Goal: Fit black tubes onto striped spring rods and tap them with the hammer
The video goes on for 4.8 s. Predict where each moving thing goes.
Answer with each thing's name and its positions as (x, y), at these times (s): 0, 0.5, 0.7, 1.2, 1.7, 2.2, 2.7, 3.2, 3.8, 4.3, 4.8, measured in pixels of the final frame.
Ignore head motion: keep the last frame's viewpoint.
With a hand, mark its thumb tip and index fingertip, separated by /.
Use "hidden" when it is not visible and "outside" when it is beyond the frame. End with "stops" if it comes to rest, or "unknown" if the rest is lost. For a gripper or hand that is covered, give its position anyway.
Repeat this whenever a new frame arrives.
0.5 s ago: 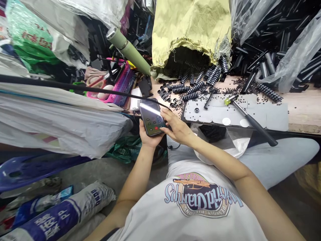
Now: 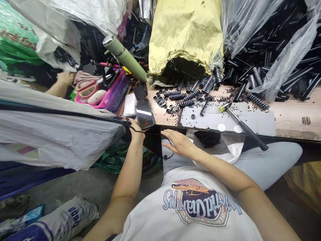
striped spring rod: (187, 103) (187, 103) (187, 103) (187, 103) (178, 108) (196, 109) (196, 112) (174, 114) (174, 113) (191, 114) (194, 110)
left hand: (129, 118)/(142, 115) (138, 125)/(142, 124) (124, 131)/(130, 131) (180, 106)/(178, 105) (170, 102)/(165, 97) (189, 115)/(192, 111) (191, 117)/(193, 110) (171, 117)/(172, 110) (174, 114)/(175, 107) (192, 115)/(194, 108) (195, 113)/(195, 102)
right hand: (163, 145)/(159, 134) (171, 143)/(169, 137) (173, 140)/(171, 136) (197, 101)/(194, 101) (185, 113)/(184, 112) (191, 112)/(193, 108) (193, 113)/(192, 111) (176, 112)/(171, 111) (171, 107)/(176, 107) (191, 108)/(195, 109) (193, 108)/(193, 107)

